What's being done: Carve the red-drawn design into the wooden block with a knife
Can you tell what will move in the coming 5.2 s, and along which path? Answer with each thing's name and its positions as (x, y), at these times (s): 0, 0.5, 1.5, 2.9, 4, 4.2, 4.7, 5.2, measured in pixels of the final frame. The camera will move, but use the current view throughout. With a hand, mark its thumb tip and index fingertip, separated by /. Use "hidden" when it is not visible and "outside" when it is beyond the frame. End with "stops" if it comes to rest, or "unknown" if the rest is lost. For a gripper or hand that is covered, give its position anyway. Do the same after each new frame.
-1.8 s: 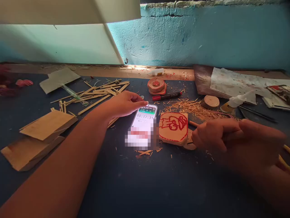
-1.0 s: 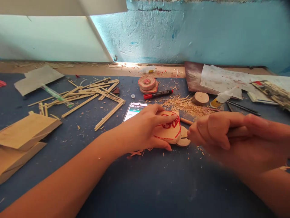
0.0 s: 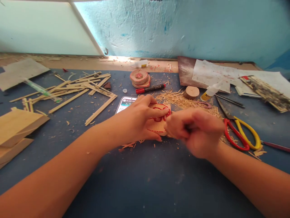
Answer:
wood-handled carving knife: (190, 126) (223, 109) (216, 112) (177, 111) (194, 108) (182, 118) (180, 119) (178, 120)
left hand: (158, 140)/(168, 121) (156, 140)/(167, 117) (163, 137)/(167, 113) (164, 115)/(161, 102) (173, 136)/(175, 110) (168, 134)/(174, 112) (171, 136)/(171, 117) (170, 136)/(174, 114)

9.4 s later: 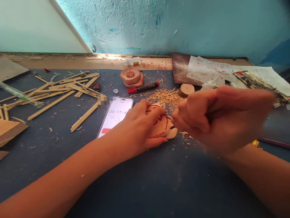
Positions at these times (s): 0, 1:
right hand: (205, 84)/(215, 130) (217, 87)/(213, 129)

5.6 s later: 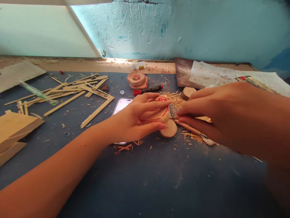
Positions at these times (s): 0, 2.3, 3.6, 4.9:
wood-handled carving knife: (178, 117) (180, 100) (180, 119) (185, 118)
right hand: (181, 126)/(186, 129) (182, 109)/(173, 94) (179, 115)/(184, 116) (185, 110)/(193, 118)

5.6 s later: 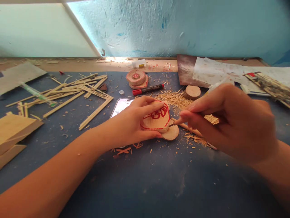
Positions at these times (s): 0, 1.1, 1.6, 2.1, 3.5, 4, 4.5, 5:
wooden block with red drawing: (156, 117) (154, 117) (163, 109) (161, 114) (160, 107) (149, 92) (148, 93) (149, 94)
wood-handled carving knife: (182, 121) (219, 111) hidden hidden hidden hidden hidden hidden
thin round wooden disc: (170, 131) (170, 131) (170, 131) (170, 131) (170, 131) (164, 126) (164, 126) (164, 137)
left hand: (162, 136)/(168, 106) (158, 133)/(161, 102) (173, 136)/(158, 94) (170, 137)/(165, 101) (158, 108)/(155, 98) (139, 91)/(133, 84) (137, 91)/(132, 85) (139, 93)/(132, 86)
right hand: (183, 113)/(193, 117) (199, 111)/(198, 97) (191, 118)/(178, 118) (180, 134)/(169, 131) (180, 123)/(175, 124) (170, 132)/(163, 120) (174, 128)/(159, 122) (170, 135)/(159, 126)

